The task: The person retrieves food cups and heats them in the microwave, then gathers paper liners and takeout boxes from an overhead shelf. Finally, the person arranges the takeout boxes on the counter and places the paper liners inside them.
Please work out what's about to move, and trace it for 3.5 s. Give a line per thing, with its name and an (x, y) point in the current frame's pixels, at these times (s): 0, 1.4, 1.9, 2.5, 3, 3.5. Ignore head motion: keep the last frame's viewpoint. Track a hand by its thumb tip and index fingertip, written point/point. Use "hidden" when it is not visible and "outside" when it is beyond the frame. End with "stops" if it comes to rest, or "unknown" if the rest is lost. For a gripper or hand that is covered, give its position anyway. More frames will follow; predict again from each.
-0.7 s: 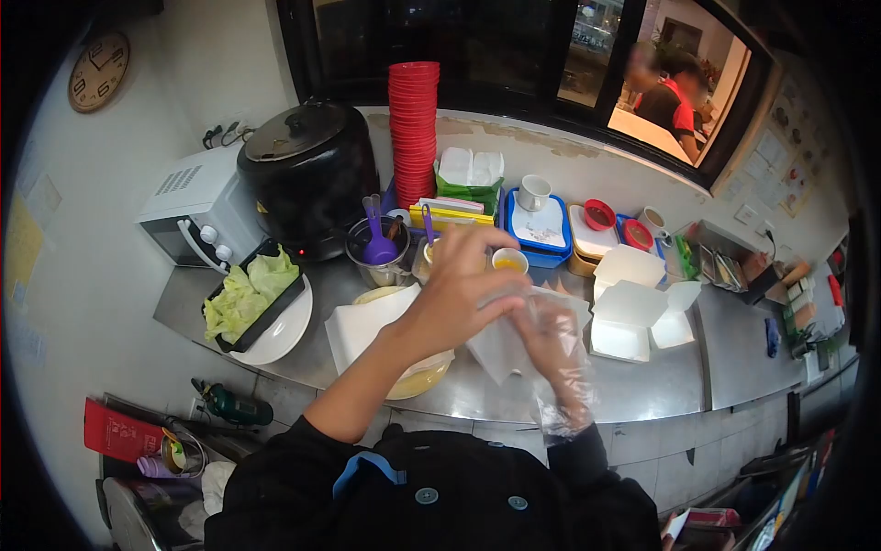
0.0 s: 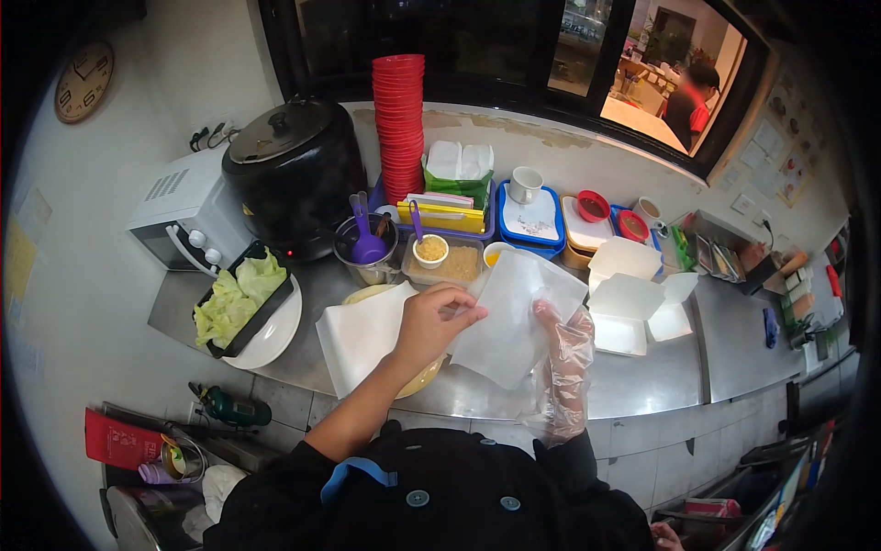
translucent white paper liner: (515, 315) (500, 348) (508, 319) (559, 320) (521, 343) (516, 352)
left hand: (484, 315)/(476, 307) (507, 316)/(509, 308) (479, 259)/(480, 262) (517, 312)/(531, 295) (492, 350)/(495, 324) (486, 357)/(488, 338)
right hand: (537, 306)/(546, 296) (518, 331)/(516, 323) (560, 369)/(562, 350) (590, 356)/(594, 337) (547, 353)/(549, 347) (543, 356)/(540, 338)

